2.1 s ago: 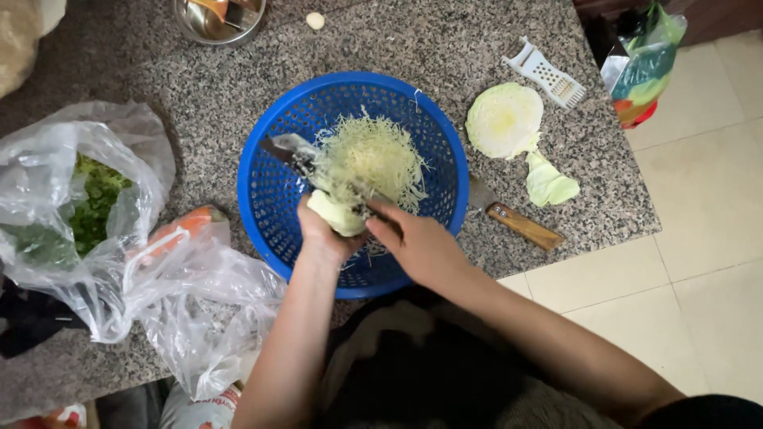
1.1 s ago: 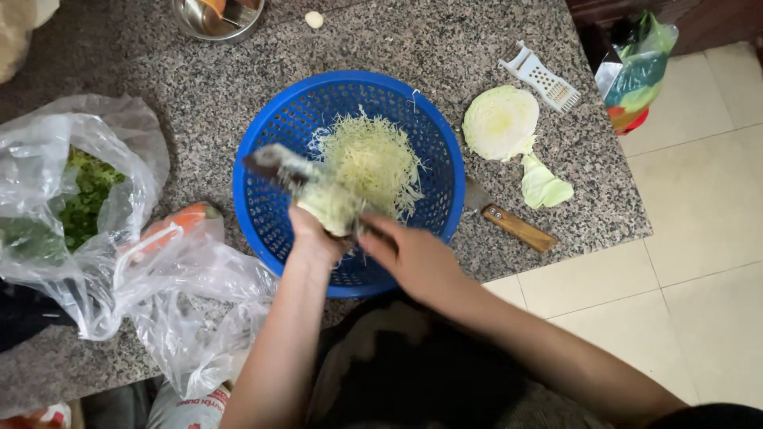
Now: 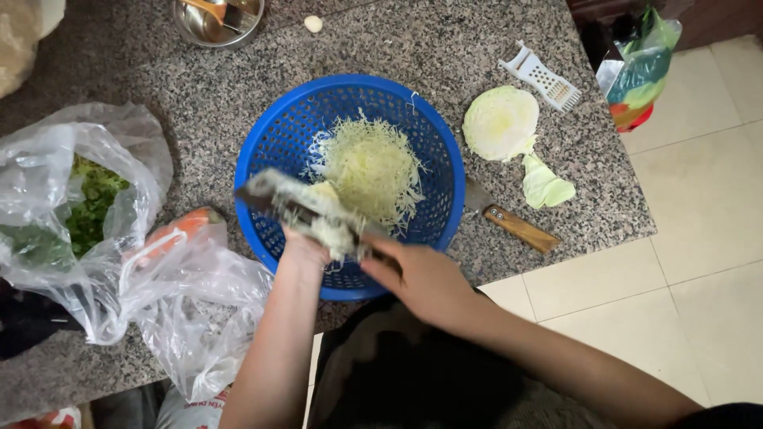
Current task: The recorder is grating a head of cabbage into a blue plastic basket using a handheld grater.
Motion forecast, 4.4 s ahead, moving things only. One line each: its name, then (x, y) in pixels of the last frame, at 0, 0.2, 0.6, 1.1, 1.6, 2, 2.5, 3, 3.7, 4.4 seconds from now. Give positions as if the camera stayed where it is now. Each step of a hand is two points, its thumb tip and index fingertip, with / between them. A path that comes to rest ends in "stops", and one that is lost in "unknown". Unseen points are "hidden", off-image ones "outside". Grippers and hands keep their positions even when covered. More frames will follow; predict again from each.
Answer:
large wooden-handled shredding knife: (314, 214) (325, 177) (323, 186) (307, 220) (310, 201) (311, 201) (319, 183) (303, 200) (321, 174) (310, 178)
left hand: (286, 191)/(327, 182) (309, 192)/(342, 181) (309, 191)/(340, 181) (295, 189)/(330, 179) (289, 186)/(323, 183) (293, 186)/(321, 185) (308, 184)/(334, 178) (289, 183)/(326, 173) (302, 184)/(338, 172) (300, 181)/(329, 174)
right hand: (366, 265)/(364, 237) (367, 229)/(369, 211) (367, 233)/(370, 215) (365, 271)/(364, 244) (361, 252)/(362, 228) (362, 250)/(364, 225) (361, 226)/(365, 205) (352, 244)/(353, 219) (368, 227)/(369, 208) (357, 226)/(360, 207)

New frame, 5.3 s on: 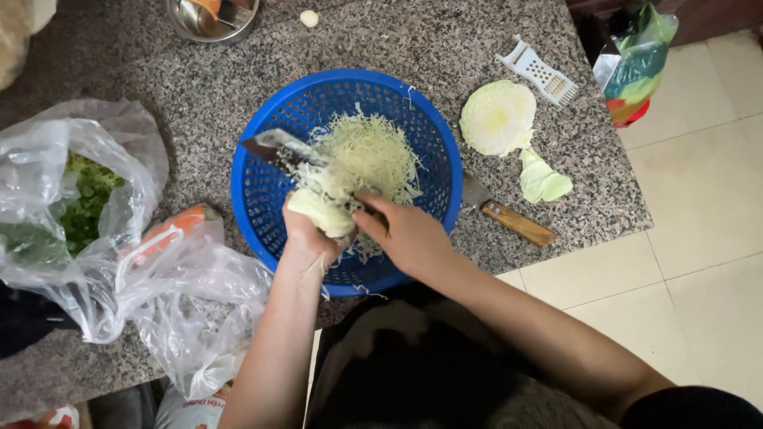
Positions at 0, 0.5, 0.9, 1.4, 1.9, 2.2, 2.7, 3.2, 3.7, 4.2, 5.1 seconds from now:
pale cabbage chunk: (322, 211) (306, 197) (297, 206) (289, 204) (284, 204) (284, 204) (322, 203) (366, 205) (402, 204) (361, 204) (334, 213)
large wooden-handled shredding knife: (312, 169) (372, 161) (378, 157) (378, 157) (378, 157) (378, 157) (378, 157) (378, 157) (378, 157) (378, 157) (399, 150)
torn cabbage leaf piece: hidden hidden hidden hidden hidden hidden hidden (399, 180) (498, 156) (550, 168) (547, 190)
left hand: (297, 183)/(328, 173) (321, 204)/(293, 180) (307, 203)/(274, 184) (294, 198)/(260, 186) (286, 199)/(254, 188) (286, 198)/(253, 187) (292, 191)/(292, 196) (325, 197)/(366, 186) (363, 186)/(407, 187) (315, 186)/(375, 184) (290, 197)/(349, 199)
right hand: (357, 220)/(358, 201) (407, 216)/(421, 183) (386, 247)/(393, 236) (370, 259)/(370, 254) (322, 294)/(315, 269) (355, 247)/(356, 240) (354, 240)/(360, 209) (400, 175)/(397, 187) (507, 134)/(495, 134) (541, 161)/(554, 153) (436, 225)/(434, 188)

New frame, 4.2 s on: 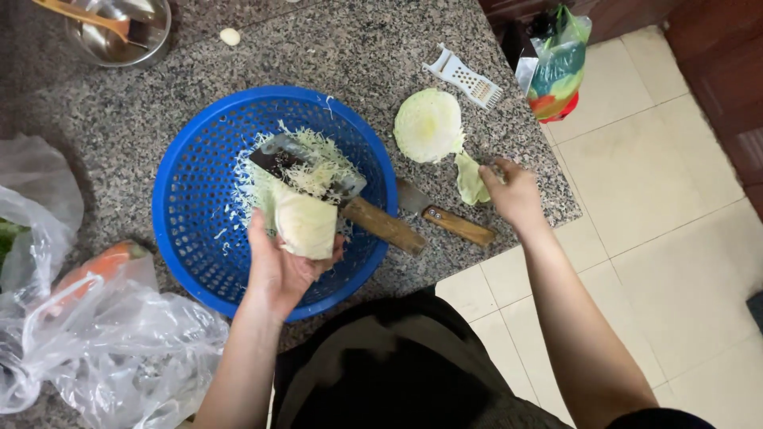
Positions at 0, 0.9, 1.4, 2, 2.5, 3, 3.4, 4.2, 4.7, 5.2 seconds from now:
pale cabbage chunk: (305, 223) (280, 234) (284, 233) (283, 228) (299, 238) (294, 237) (283, 218) (290, 242) (308, 235) (285, 220)
large wooden-handled shredding knife: (320, 179) (340, 169) (284, 208) (278, 239) (287, 197) (282, 219) (277, 235) (285, 220) (301, 193) (284, 235)
torn cabbage leaf piece: (490, 176) (479, 200) stops
left hand: (257, 208)/(319, 203) (232, 221)/(295, 219) (253, 204)/(294, 205) (260, 212)/(276, 211) (273, 206)/(305, 197) (260, 199)/(300, 191) (261, 201)/(282, 195) (257, 199)/(292, 194) (286, 206)/(315, 196) (267, 203)/(274, 191)
right hand: (484, 170)/(496, 162) (378, 239)/(377, 203) (340, 259)/(335, 233) (330, 293)/(325, 260) (330, 246)/(329, 229) (336, 272)/(333, 245) (331, 285)/(325, 254) (335, 275)/(331, 244) (342, 245)/(341, 230) (340, 293)/(334, 261)

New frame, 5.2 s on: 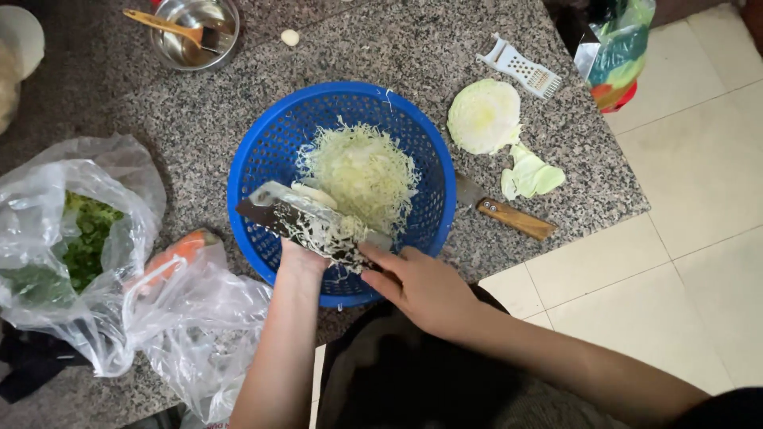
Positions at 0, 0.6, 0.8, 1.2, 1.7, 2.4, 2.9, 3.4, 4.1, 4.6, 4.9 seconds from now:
pale cabbage chunk: (314, 209) (334, 222) (322, 227) (325, 226) (333, 227) (313, 203) (324, 224) (318, 211) (335, 207) (344, 203) (343, 208)
large wooden-handled shredding knife: (312, 224) (330, 186) (324, 213) (322, 210) (323, 184) (314, 224) (321, 201) (358, 169) (376, 170) stops
small cabbage leaf strip: hidden hidden hidden hidden hidden hidden hidden hidden (364, 170) (473, 158) (544, 147)
left hand: (296, 192)/(301, 180) (317, 188)/(343, 181) (303, 191)/(325, 189) (300, 190)/(326, 185) (313, 194)/(340, 182) (300, 182)/(323, 183) (300, 186)/(326, 181) (284, 192)/(313, 184) (319, 198)/(318, 193) (305, 193)/(346, 177) (312, 195)/(349, 186)
right hand: (369, 281)/(363, 248) (369, 237)/(367, 220) (370, 264)/(369, 242) (368, 260)/(368, 233) (360, 232)/(360, 212) (369, 276)/(362, 243) (367, 250)/(365, 221) (388, 219)/(395, 192) (374, 190)/(373, 179) (475, 167)/(468, 162) (538, 159)/(538, 157)

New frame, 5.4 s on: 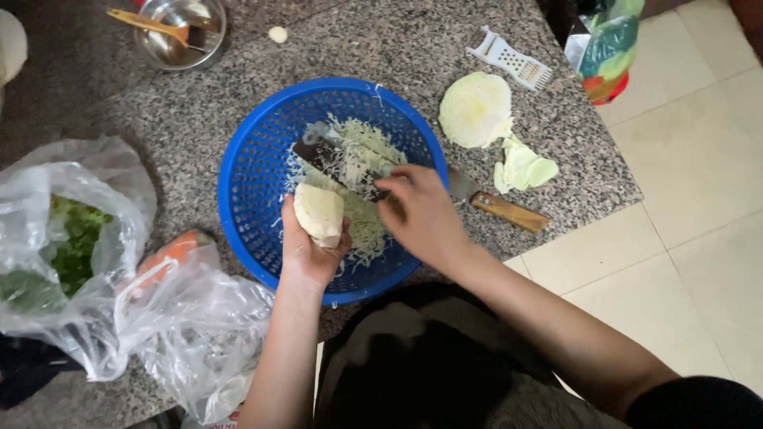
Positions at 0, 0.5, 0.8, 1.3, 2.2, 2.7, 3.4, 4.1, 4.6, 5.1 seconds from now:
pale cabbage chunk: (318, 212) (300, 206) (297, 203) (299, 199) (316, 225) (310, 211) (318, 219) (331, 224) (322, 212) (312, 220)
large wooden-handled shredding knife: (355, 167) (326, 172) (284, 210) (287, 221) (296, 196) (297, 221) (297, 180) (306, 170) (299, 166) (302, 187)
left hand: (286, 196)/(323, 196) (272, 191)/(303, 187) (270, 178)/(306, 171) (276, 179)/(305, 163) (290, 181)/(310, 179) (285, 191)/(301, 191) (293, 186)/(320, 172) (306, 197)/(330, 187) (295, 178)/(325, 163) (285, 175)/(313, 171)
right hand: (385, 203)/(383, 179) (383, 220)/(381, 187) (360, 249)/(354, 226) (362, 257)/(356, 229) (357, 245)/(359, 231) (359, 262)/(356, 240) (349, 225)/(348, 211) (353, 217)/(353, 205) (351, 213)/(350, 198) (361, 233)/(363, 221)

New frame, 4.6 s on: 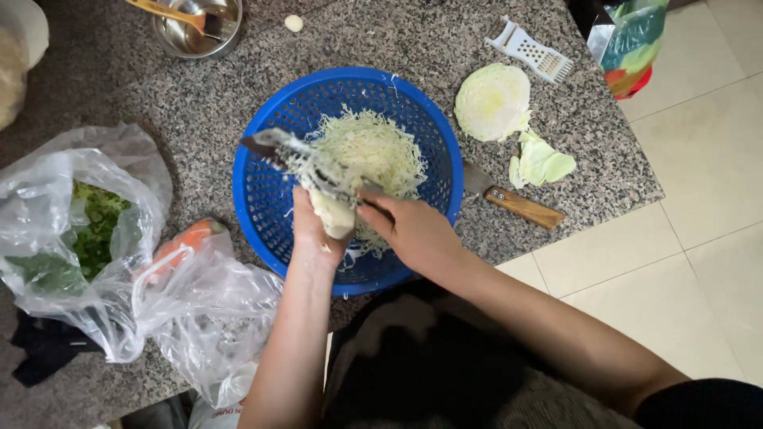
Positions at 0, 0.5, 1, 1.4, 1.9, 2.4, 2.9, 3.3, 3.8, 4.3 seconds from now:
pale cabbage chunk: (333, 211) (323, 219) (320, 215) (332, 224) (321, 219) (311, 216) (323, 219) (315, 206) (339, 214) (340, 207)
large wooden-handled shredding knife: (312, 168) (318, 188) (304, 182) (315, 171) (305, 188) (317, 209) (312, 191) (314, 217) (324, 161) (362, 151)
left hand: (306, 177)/(336, 162) (296, 174)/(323, 171) (293, 177)/(321, 162) (309, 198)/(333, 199) (297, 184)/(322, 180) (286, 195)/(311, 185) (296, 189)/(324, 180) (289, 189)/(311, 186) (316, 189)/(339, 181) (315, 204)/(334, 190)
right hand: (362, 213)/(361, 197) (372, 233)/(373, 221) (358, 227)/(360, 212) (360, 215)/(359, 203) (359, 234)/(357, 219) (374, 251)/(371, 234) (363, 231)/(363, 215) (371, 260)/(367, 238) (366, 207)/(371, 200) (402, 194)/(389, 199)

